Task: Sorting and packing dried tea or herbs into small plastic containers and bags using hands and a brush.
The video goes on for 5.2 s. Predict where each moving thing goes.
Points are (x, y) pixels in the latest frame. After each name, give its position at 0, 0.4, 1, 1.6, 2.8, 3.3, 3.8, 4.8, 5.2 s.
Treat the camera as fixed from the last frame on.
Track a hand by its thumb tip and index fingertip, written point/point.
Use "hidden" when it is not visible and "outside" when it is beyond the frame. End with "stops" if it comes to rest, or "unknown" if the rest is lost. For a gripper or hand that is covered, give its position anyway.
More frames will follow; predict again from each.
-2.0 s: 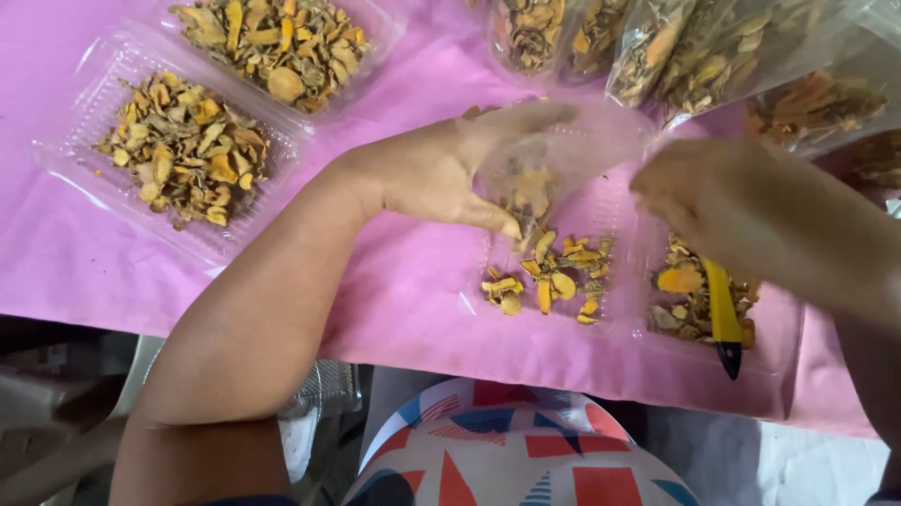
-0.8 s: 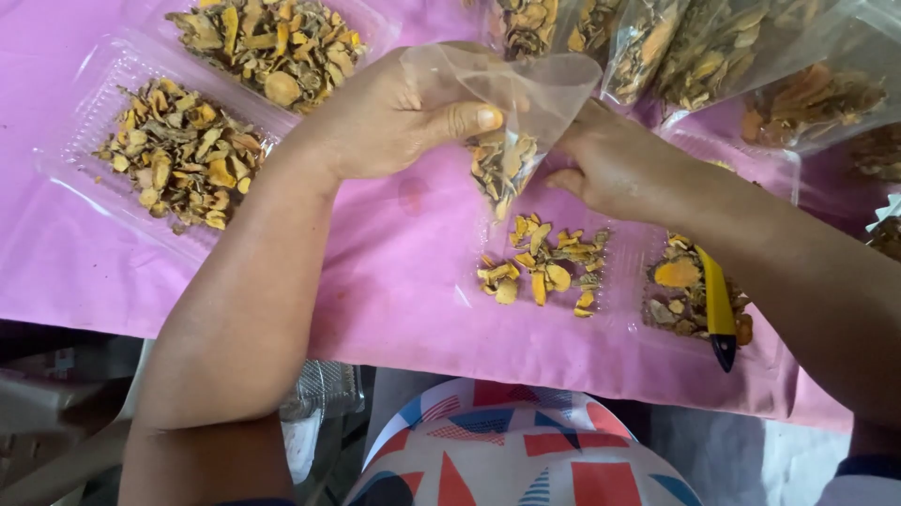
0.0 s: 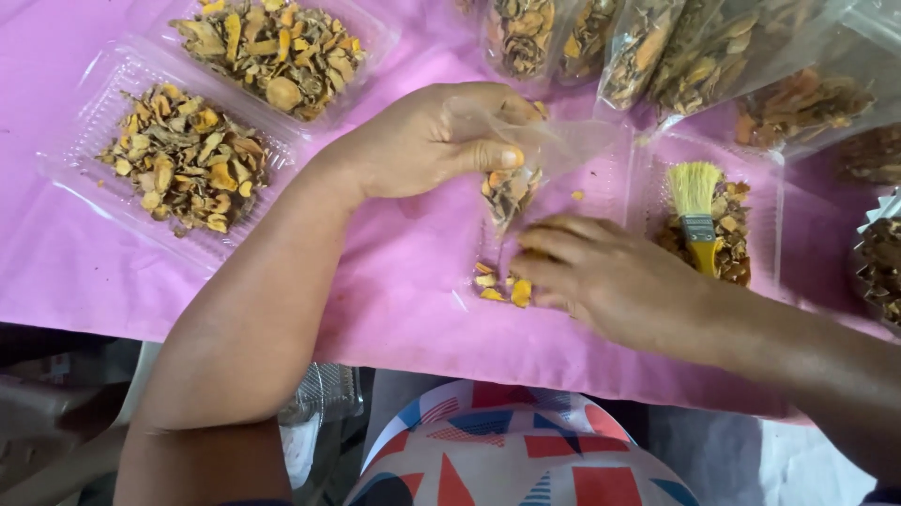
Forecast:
small clear zip bag of dried slices: (524, 166) (530, 163) (518, 161) (518, 171) (543, 151) (534, 156) (535, 153) (532, 163) (528, 166)
left hand: (516, 158)/(532, 126) (508, 218)/(565, 99) (504, 225)/(561, 95) (502, 227)/(555, 115) (526, 213)/(565, 114) (497, 212)/(557, 100) (500, 214)/(558, 114) (508, 211)/(544, 108) (501, 204)/(552, 110)
right hand: (543, 302)/(516, 269) (597, 287)/(532, 260) (592, 143)/(587, 149) (574, 176)/(601, 207) (644, 229)/(620, 206) (593, 271)/(527, 260) (588, 270)/(532, 256) (610, 86)/(568, 78) (654, 112)/(573, 106)

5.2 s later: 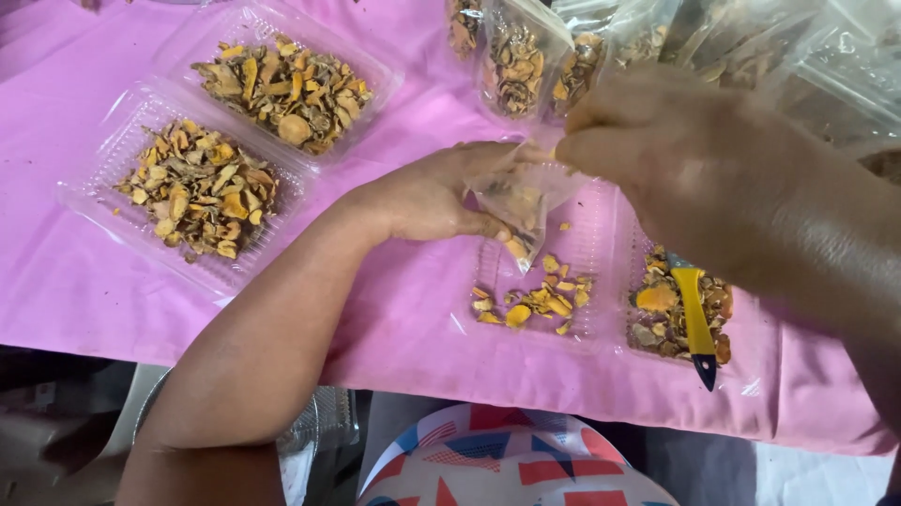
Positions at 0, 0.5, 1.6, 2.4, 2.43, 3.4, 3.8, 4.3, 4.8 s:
small clear zip bag of dried slices: (521, 201) (521, 204) (537, 187) (537, 190) (537, 191) (541, 192) (537, 194) stops
left hand: (496, 236)/(542, 151) (501, 242)/(541, 165) (495, 226)/(535, 150) (501, 224)/(534, 164) (500, 224)/(534, 163) (501, 224)/(532, 160) (500, 220)/(539, 169) (505, 222)/(529, 182) (505, 222)/(512, 197)
right hand: (632, 157)/(561, 152) (604, 147)/(535, 149) (580, 297)/(552, 290) (563, 326)/(505, 307) (578, 323)/(504, 304) (585, 296)/(541, 298) (630, 187)/(616, 184) (563, 152)/(560, 155) (607, 149)/(552, 148)

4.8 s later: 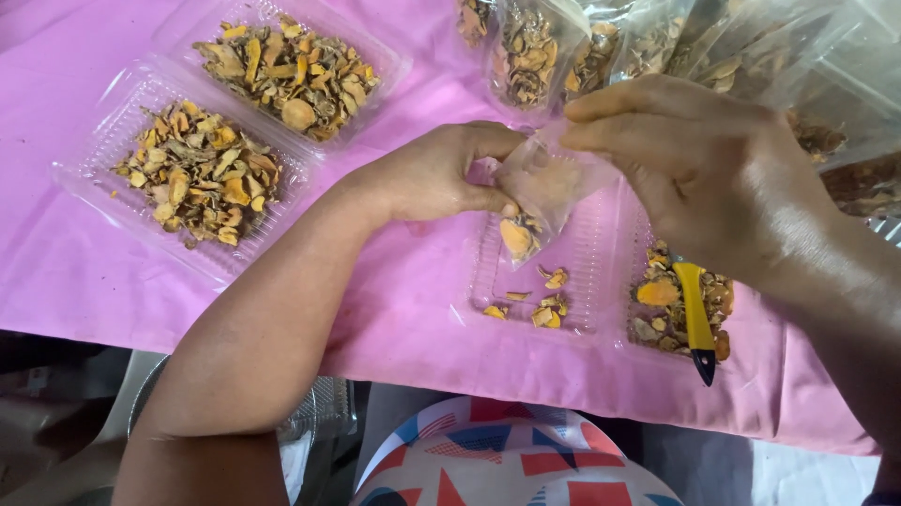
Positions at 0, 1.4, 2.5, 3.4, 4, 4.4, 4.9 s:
small clear zip bag of dried slices: (542, 190) (520, 128) (523, 141) (546, 167) (550, 182) (561, 196) (554, 196)
left hand: (513, 214)/(521, 188) (512, 190)/(481, 16) (510, 180)/(487, 19) (524, 214)/(517, 32) (535, 221)/(508, 41) (534, 228)/(519, 56) (539, 232)/(519, 62)
right hand: (625, 140)/(568, 137) (680, 56)/(659, 123) (534, 298)/(508, 279) (594, 312)/(528, 293) (565, 307)/(548, 310) (677, 246)/(660, 233) (630, 165)/(616, 173)

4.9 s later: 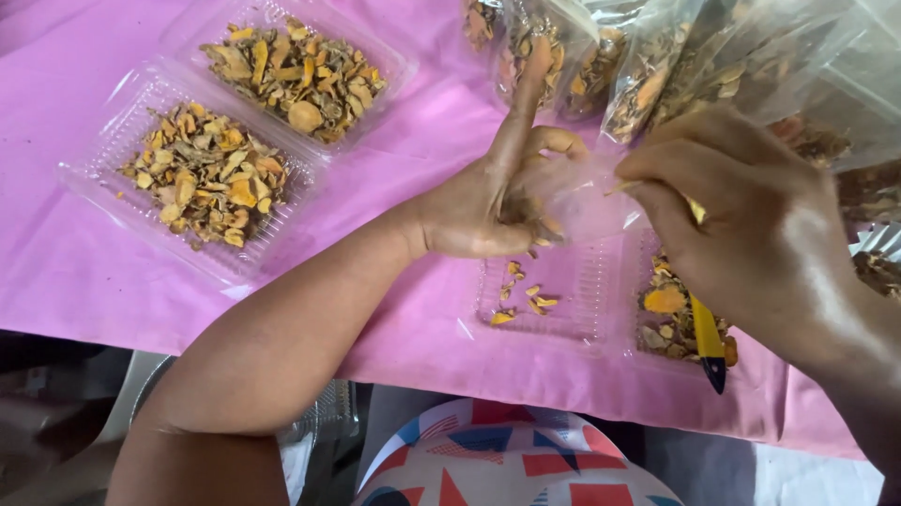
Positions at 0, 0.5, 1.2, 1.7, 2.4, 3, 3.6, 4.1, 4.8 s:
small clear zip bag of dried slices: (563, 197) (561, 200) (562, 129) (581, 108) (596, 146) (565, 133) (556, 144) (566, 152) (579, 164)
left hand: (547, 233)/(531, 62) (558, 237)/(533, 63) (531, 169)/(496, 19) (526, 124)/(521, 80) (581, 246)/(558, 72) (554, 195)/(502, 36) (545, 196)/(510, 29) (554, 204)/(521, 40) (561, 224)/(532, 56)
right hand: (641, 165)/(628, 173) (613, 185)/(605, 171) (630, 84)/(627, 101) (680, 74)/(666, 97) (662, 83)/(657, 102) (614, 63)/(607, 112) (550, 317)/(498, 289) (582, 321)/(510, 307) (618, 307)/(563, 313)

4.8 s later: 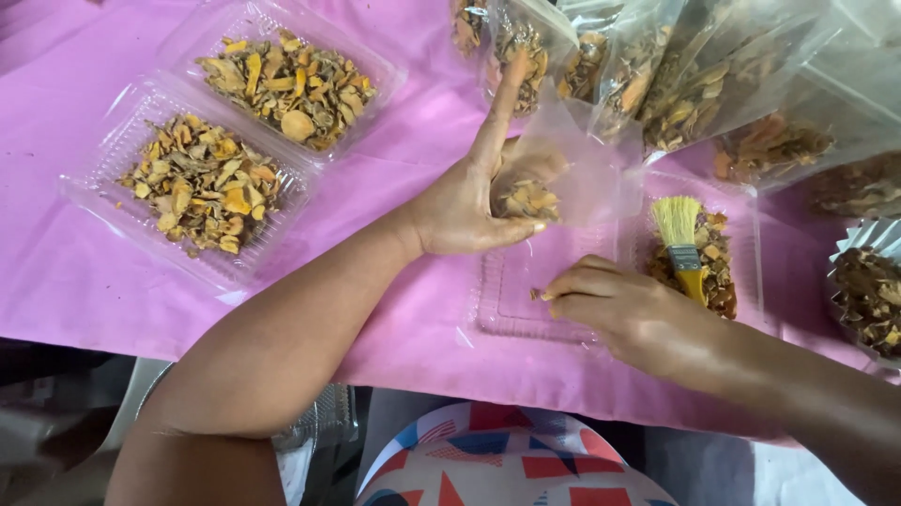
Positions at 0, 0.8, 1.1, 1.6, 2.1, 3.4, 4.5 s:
small clear zip bag of dried slices: (560, 169) (556, 183) (556, 175) (562, 171) (563, 171) (554, 176) (585, 190)
left hand: (547, 228)/(510, 65) (534, 234)/(526, 71) (556, 234)/(527, 68) (533, 220)/(529, 69) (533, 223)/(528, 69) (551, 228)/(533, 80) (546, 200)/(561, 207)
right hand: (606, 309)/(551, 316) (667, 150)/(601, 148) (688, 318)/(617, 292) (606, 343)/(559, 338) (600, 335)/(566, 344) (601, 173)/(591, 175) (608, 229)/(601, 220)

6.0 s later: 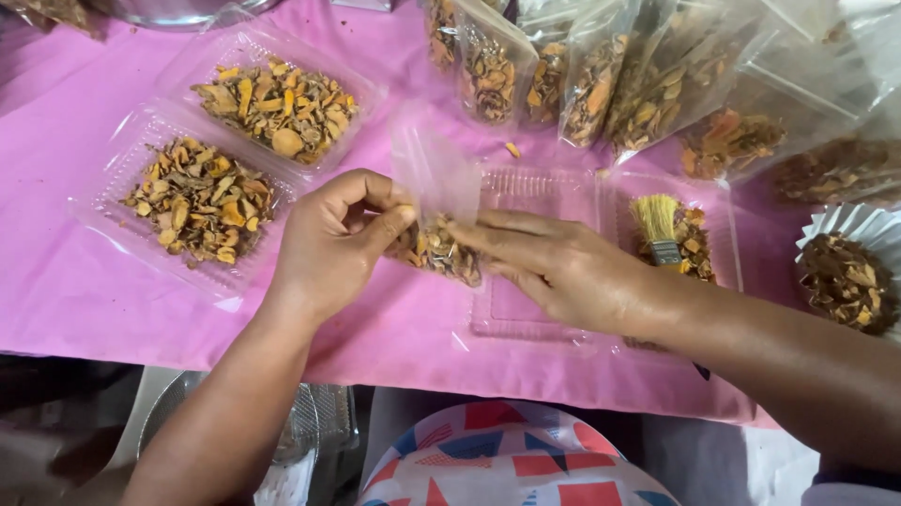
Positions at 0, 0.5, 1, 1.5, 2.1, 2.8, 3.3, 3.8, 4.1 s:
small clear zip bag of dried slices: (436, 208) (422, 58) (417, 38) (421, 31) (420, 77) stops
yellow-handled paintbrush: (666, 256) (666, 256) (666, 256) (666, 256) (666, 256) (727, 242) (723, 248) (730, 250) (727, 234)
clear hinged plastic container: (602, 260) (602, 260) (602, 260) (597, 264) (559, 261) (563, 259) stops
left hand: (416, 214)/(407, 211) (457, 316)/(471, 285) (555, 375)/(580, 354) (561, 372)/(602, 349) (509, 368)/(575, 346) (561, 367)/(591, 352) (569, 371)/(593, 351) stops
right hand: (493, 270)/(454, 234) (476, 102)/(427, 66) (449, 90)/(424, 40) (441, 102)/(399, 62) (587, 238)/(551, 212) (717, 283)/(730, 251) (720, 266)/(726, 255) (755, 267)/(753, 255) (759, 235)/(754, 233)

